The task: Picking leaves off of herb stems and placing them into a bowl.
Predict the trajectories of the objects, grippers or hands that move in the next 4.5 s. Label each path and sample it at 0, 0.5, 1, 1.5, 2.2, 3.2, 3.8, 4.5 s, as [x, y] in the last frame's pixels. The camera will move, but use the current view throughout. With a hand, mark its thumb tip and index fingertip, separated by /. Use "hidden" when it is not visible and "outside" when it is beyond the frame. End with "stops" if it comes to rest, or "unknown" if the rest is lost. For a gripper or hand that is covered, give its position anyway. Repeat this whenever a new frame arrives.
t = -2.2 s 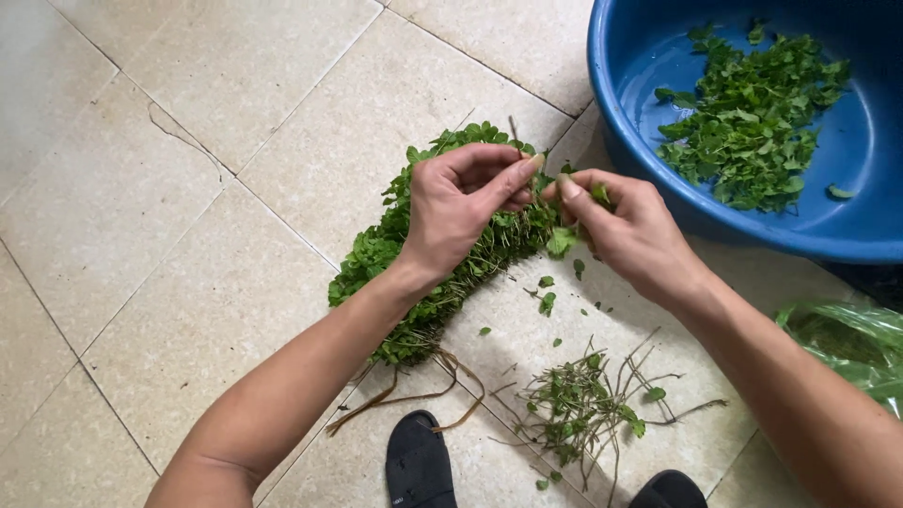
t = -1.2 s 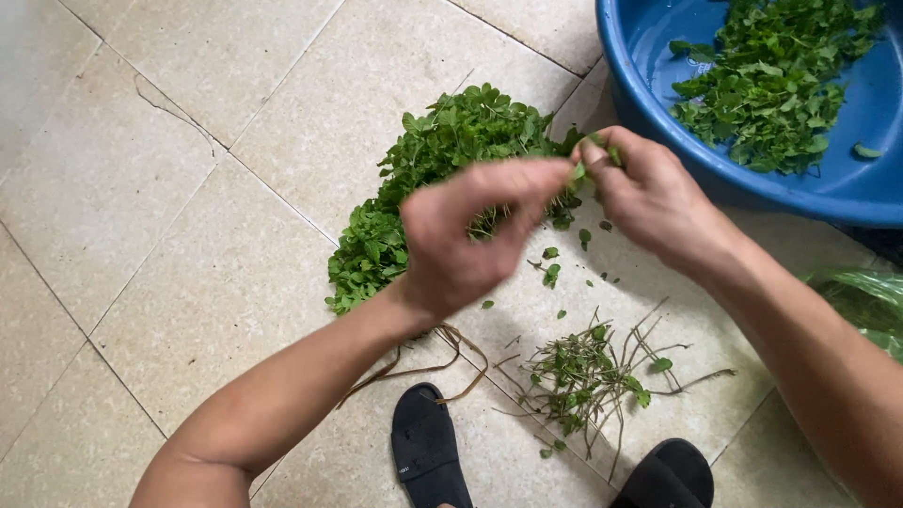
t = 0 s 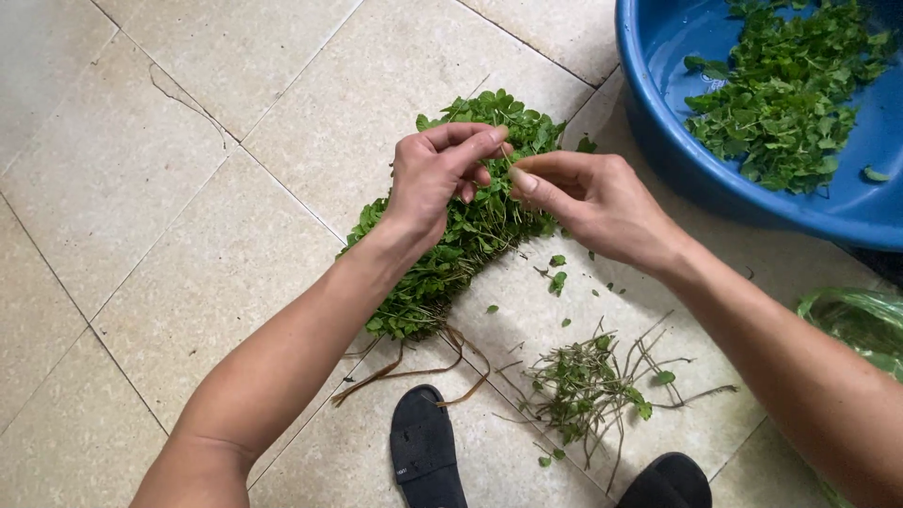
thin herb sprig: [511, 167] [532, 177] [525, 152] [519, 142] hidden hidden hidden hidden
herb sprig with broad leaf: hidden hidden hidden hidden hidden [520, 188] [530, 189] [530, 166]
left hand: [496, 136]/[499, 135] [514, 142]/[514, 134] [495, 117]/[497, 102] [480, 110]/[485, 105] [494, 236]/[495, 235] [522, 159]/[520, 173] [526, 157]/[517, 151] [516, 143]/[516, 129]
right hand: [528, 184]/[520, 169] [540, 177]/[522, 180] [550, 176]/[523, 190] [556, 168]/[543, 184] [602, 182]/[574, 181] [531, 210]/[519, 216] [550, 180]/[532, 195] [550, 186]/[526, 197]

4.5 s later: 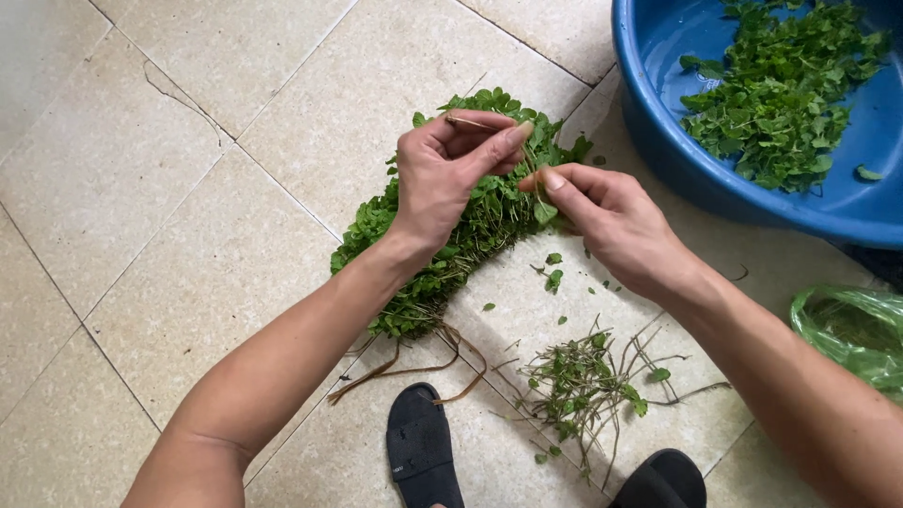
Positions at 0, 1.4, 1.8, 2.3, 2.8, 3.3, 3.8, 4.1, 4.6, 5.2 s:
long leafy herb sprig: hidden hidden [494, 192] [472, 199] [532, 199] [526, 193] [533, 194] [530, 174] [549, 236] hidden
handful of plucked leaves: hidden [615, 181] [624, 186] hidden hidden hidden hidden hidden [608, 195] [606, 214]
left hand: [513, 138]/[513, 123] [486, 218]/[488, 231] [486, 185]/[480, 190] [478, 149]/[477, 143] [516, 156]/[514, 151] [521, 143]/[516, 130] [516, 143]/[515, 134] [502, 126]/[501, 117] [550, 230]/[551, 227] [531, 232]/[526, 234]
right hand: [547, 181]/[524, 192] [617, 148]/[605, 168] [616, 153]/[605, 175] [562, 177]/[539, 191] [525, 184]/[517, 191] [542, 173]/[532, 192] [531, 176]/[521, 184] [542, 179]/[523, 191] [601, 146]/[591, 167] [579, 178]/[563, 191]

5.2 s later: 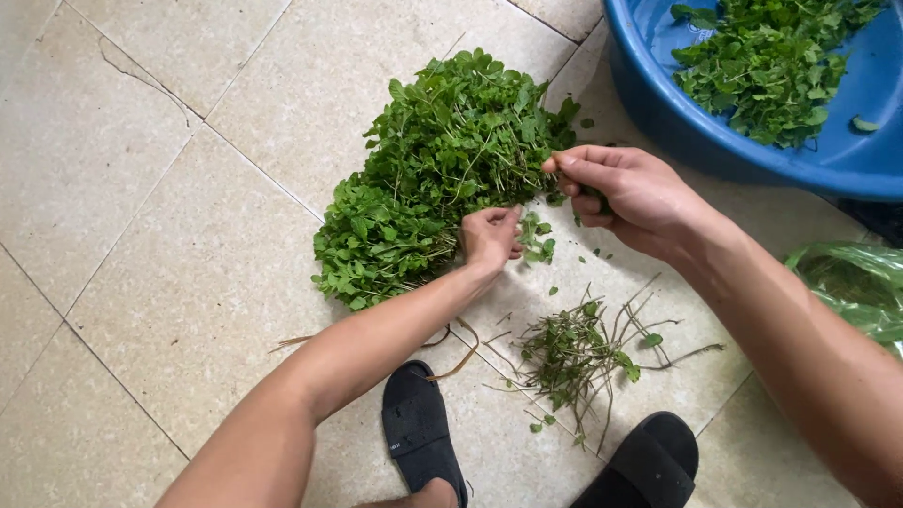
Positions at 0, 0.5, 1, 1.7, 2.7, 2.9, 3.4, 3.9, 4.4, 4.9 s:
handful of plucked leaves: [593, 195] hidden hidden [639, 168] [595, 203] [591, 200] [582, 192] [571, 184] [597, 174] [581, 217]
small herb sprig: [533, 233] [530, 195] [537, 167] hidden hidden hidden hidden hidden hidden hidden
left hand: [519, 212]/[514, 214] [513, 175]/[519, 179] [526, 149]/[529, 147] [569, 239]/[561, 250] [529, 222]/[533, 221] [499, 204]/[513, 190] [527, 179]/[538, 173] [524, 160]/[536, 163] [551, 244]/[529, 264] [540, 215]/[539, 223]
right hand: [563, 156]/[547, 171] [523, 188]/[517, 185] [548, 155]/[534, 168] [633, 126]/[627, 148] [556, 215]/[577, 224] [577, 189]/[587, 213] [556, 174]/[542, 196] [539, 184]/[527, 198] [561, 161]/[567, 179] [542, 237]/[572, 232]

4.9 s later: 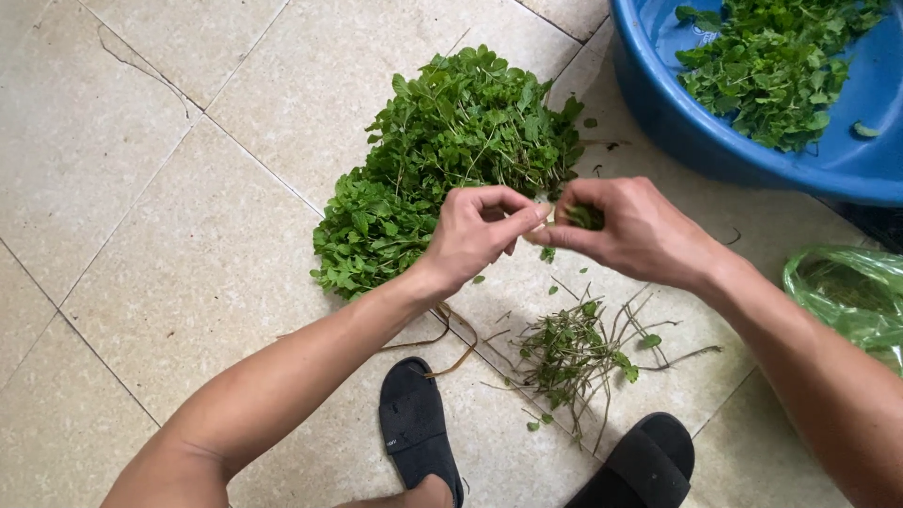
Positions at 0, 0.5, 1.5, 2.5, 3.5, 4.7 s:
handful of plucked leaves: [581, 216] [610, 192] [584, 201] [575, 191] [582, 159] [626, 194]
leafy herb sprig: hidden hidden hidden [469, 123] [519, 150] hidden
left hand: [540, 212]/[538, 220] [490, 197]/[486, 186] [531, 329]/[538, 308] [459, 145]/[454, 136] [500, 159]/[497, 154] [498, 184]/[488, 184]
right hand: [541, 235]/[572, 231] [569, 185]/[576, 205] [579, 170]/[576, 188] [548, 181]/[536, 199] [550, 144]/[534, 150] [598, 134]/[599, 187]

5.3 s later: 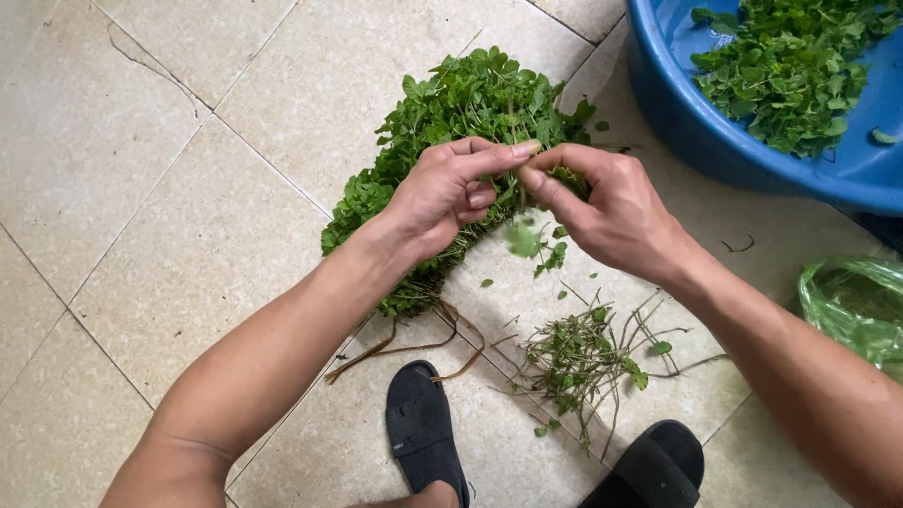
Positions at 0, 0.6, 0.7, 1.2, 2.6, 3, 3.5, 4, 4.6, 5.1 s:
handful of plucked leaves: [569, 181] [579, 172] [569, 178] [578, 172] [625, 199] [593, 197] [606, 204] [618, 202] [600, 223] [640, 199]
long leafy herb sprig: [518, 183] [521, 167] [515, 167] [532, 172] hidden hidden hidden hidden hidden hidden
small herb sprig: hidden hidden hidden hidden [567, 219] [563, 189] hidden hidden hidden hidden
left hand: [513, 150]/[505, 157] [511, 138]/[503, 124] [510, 137]/[503, 125] [515, 138]/[516, 124] [563, 212]/[564, 214] [548, 166]/[559, 175] [570, 249]/[572, 250] [544, 208]/[544, 216] [560, 225]/[563, 222] [503, 263]/[527, 256]
right hand: [525, 184]/[523, 174] [548, 154]/[544, 179] [534, 168]/[525, 172] [546, 163]/[539, 176] [600, 183]/[581, 190] [567, 178]/[558, 201] [595, 172]/[589, 192] [606, 170]/[596, 188] [580, 230]/[573, 217] [624, 162]/[613, 184]

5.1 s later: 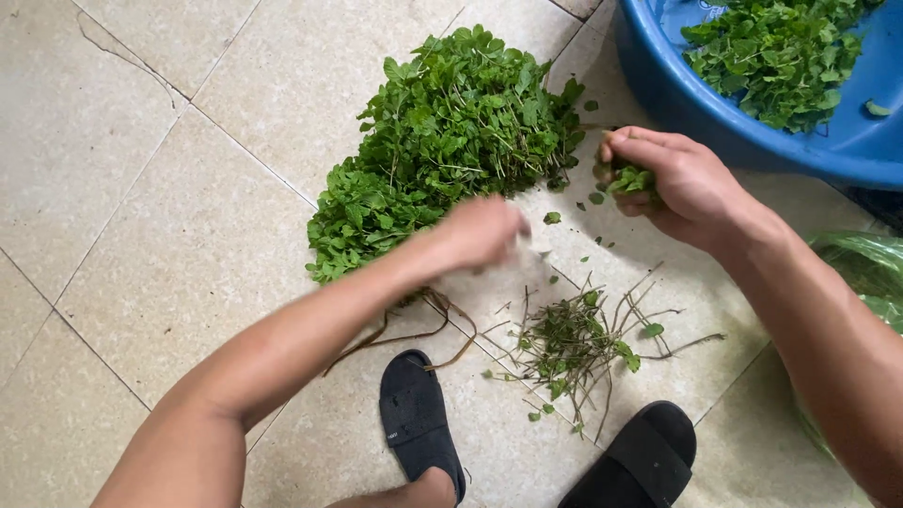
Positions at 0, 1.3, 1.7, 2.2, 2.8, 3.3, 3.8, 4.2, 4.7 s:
handful of plucked leaves: [629, 179] outside hidden hidden hidden hidden hidden hidden hidden
herb sprig with pale stem: hidden [495, 186] [519, 171] [520, 140] [512, 241] hidden hidden hidden hidden
left hand: [492, 248]/[516, 240] [501, 164]/[505, 170] [518, 170]/[529, 173] [507, 146]/[526, 141] [553, 254]/[537, 254] [461, 160]/[466, 168] [505, 132]/[511, 135] [521, 140]/[520, 146] [511, 124]/[516, 125]
right hand: [612, 141]/[601, 164] [787, 14]/[804, 3] [623, 110]/[609, 111] [535, 148]/[515, 166] [574, 150]/[563, 170] [584, 155]/[570, 174] [540, 149]/[516, 160] [534, 149]/[525, 169] [535, 169]/[524, 178]

